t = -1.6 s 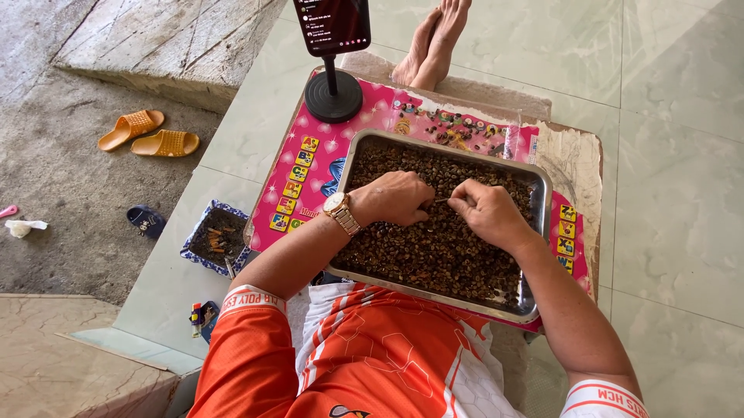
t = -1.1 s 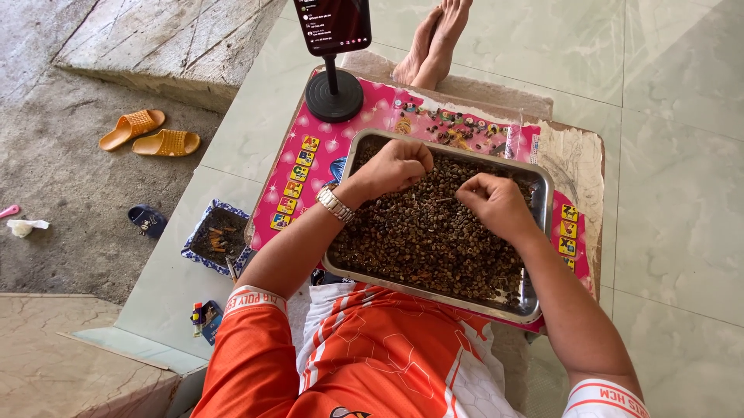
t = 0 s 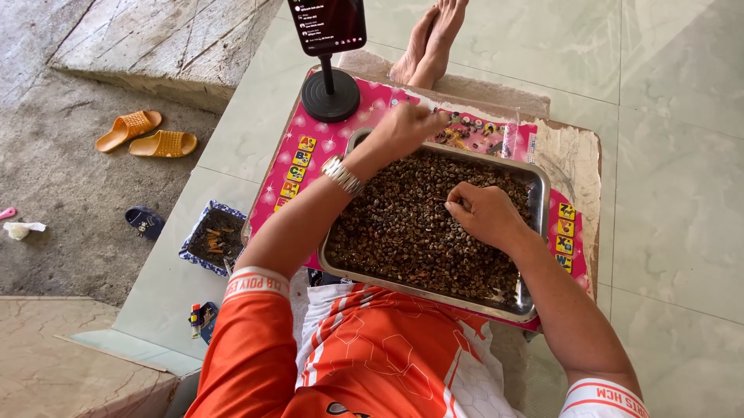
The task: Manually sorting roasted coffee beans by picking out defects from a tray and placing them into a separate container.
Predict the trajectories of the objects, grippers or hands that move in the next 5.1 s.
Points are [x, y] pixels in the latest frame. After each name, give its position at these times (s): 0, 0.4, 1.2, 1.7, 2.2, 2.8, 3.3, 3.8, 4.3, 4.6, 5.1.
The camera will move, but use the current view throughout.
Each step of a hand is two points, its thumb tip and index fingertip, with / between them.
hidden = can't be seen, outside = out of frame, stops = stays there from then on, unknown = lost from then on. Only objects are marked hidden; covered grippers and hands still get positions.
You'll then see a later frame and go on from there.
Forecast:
left hand: [438, 118]/[435, 114] [467, 103]/[458, 99] [423, 201]/[421, 187] [417, 210]/[415, 201] [423, 201]/[426, 197] [419, 186]/[415, 182] [418, 190]/[418, 186] [417, 188]/[415, 184] stops
right hand: [455, 204]/[455, 204] [453, 198]/[450, 198] [471, 143]/[466, 139] [441, 228]/[445, 208] [442, 213]/[439, 210] [442, 219]/[441, 203] [442, 218]/[446, 216] [448, 207]/[450, 213] stops

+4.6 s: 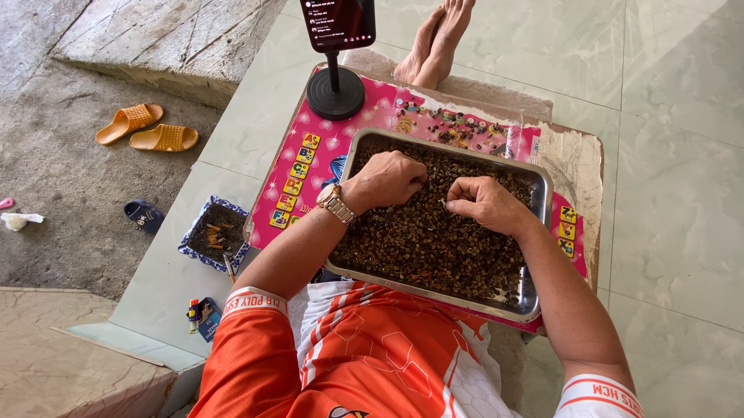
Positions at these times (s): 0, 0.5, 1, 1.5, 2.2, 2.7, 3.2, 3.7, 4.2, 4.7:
right hand: [450, 207]/[453, 212] [450, 207]/[452, 212] [489, 182]/[480, 184] [444, 205]/[452, 187] [442, 225]/[448, 214] [444, 212]/[452, 209] [447, 211]/[451, 208] [447, 209]/[451, 208] [474, 182]/[463, 183] [437, 221]/[440, 203]

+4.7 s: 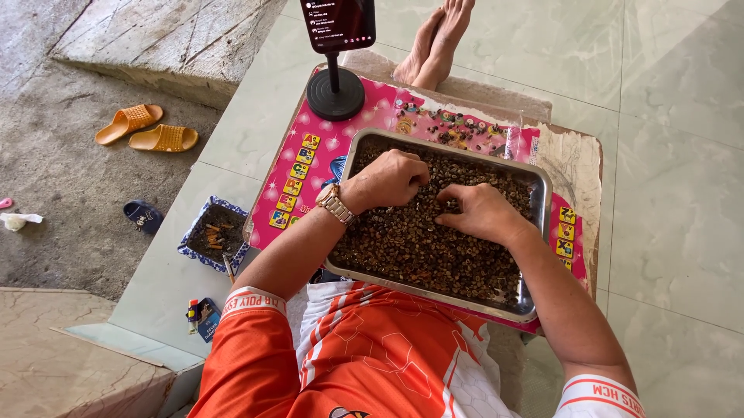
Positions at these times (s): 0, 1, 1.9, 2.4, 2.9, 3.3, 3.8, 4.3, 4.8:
left hand: [416, 184]/[420, 184] [418, 182]/[417, 182] [415, 183]/[416, 184] [415, 184]/[414, 184] [414, 185]/[414, 184] [414, 185]/[414, 183] [420, 174]/[425, 172] [427, 194]/[425, 189] [416, 211]/[414, 198]
right hand: [437, 221]/[440, 203] [441, 224]/[444, 211] [447, 217]/[449, 214] [448, 217]/[450, 214] [447, 217]/[451, 215] [447, 217]/[450, 214] [466, 189]/[463, 188] [444, 196]/[447, 200] [444, 197]/[449, 201]

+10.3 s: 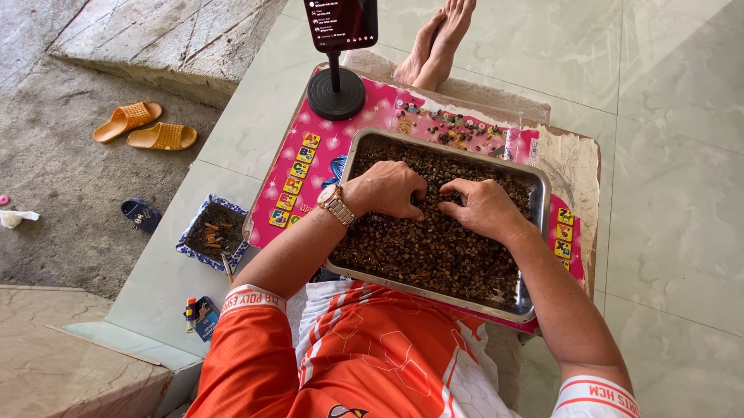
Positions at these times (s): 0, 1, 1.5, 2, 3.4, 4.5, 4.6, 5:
pale defective coffee bean: hidden hidden hidden hidden [424, 213] [441, 203] stops
left hand: [420, 220]/[414, 200] [420, 222]/[415, 199] [421, 220]/[415, 199] [421, 221]/[414, 199] [423, 188]/[419, 181] [422, 200]/[412, 196] stops
right hand: [441, 207]/[444, 196] [442, 207]/[445, 197] [442, 206]/[445, 196] [441, 207]/[445, 197] [442, 206]/[448, 195] [444, 201]/[454, 211] stops

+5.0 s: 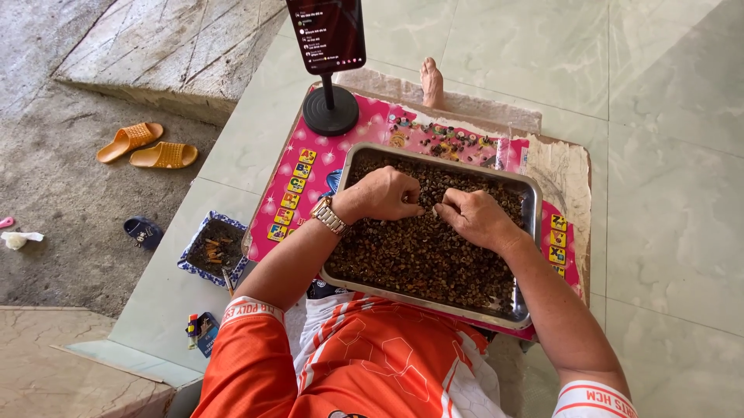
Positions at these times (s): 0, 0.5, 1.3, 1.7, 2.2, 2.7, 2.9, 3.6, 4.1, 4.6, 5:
left hand: [418, 211]/[405, 205] [413, 208]/[401, 202] [458, 81]/[426, 47] [407, 180]/[410, 176] [420, 222]/[424, 221] [405, 181]/[413, 177] [412, 218]/[412, 206] [405, 184]/[416, 184] [413, 214]/[404, 204] [405, 169]/[408, 168] [413, 236]/[418, 220]
right hand: [437, 205]/[453, 218] [439, 205]/[456, 214] [473, 102]/[464, 120] [458, 190]/[456, 173] [440, 226]/[436, 221] [459, 194]/[452, 192] [444, 206]/[448, 198] [464, 202]/[455, 199] [441, 222]/[445, 217] [472, 190]/[469, 197] [431, 237]/[434, 222]

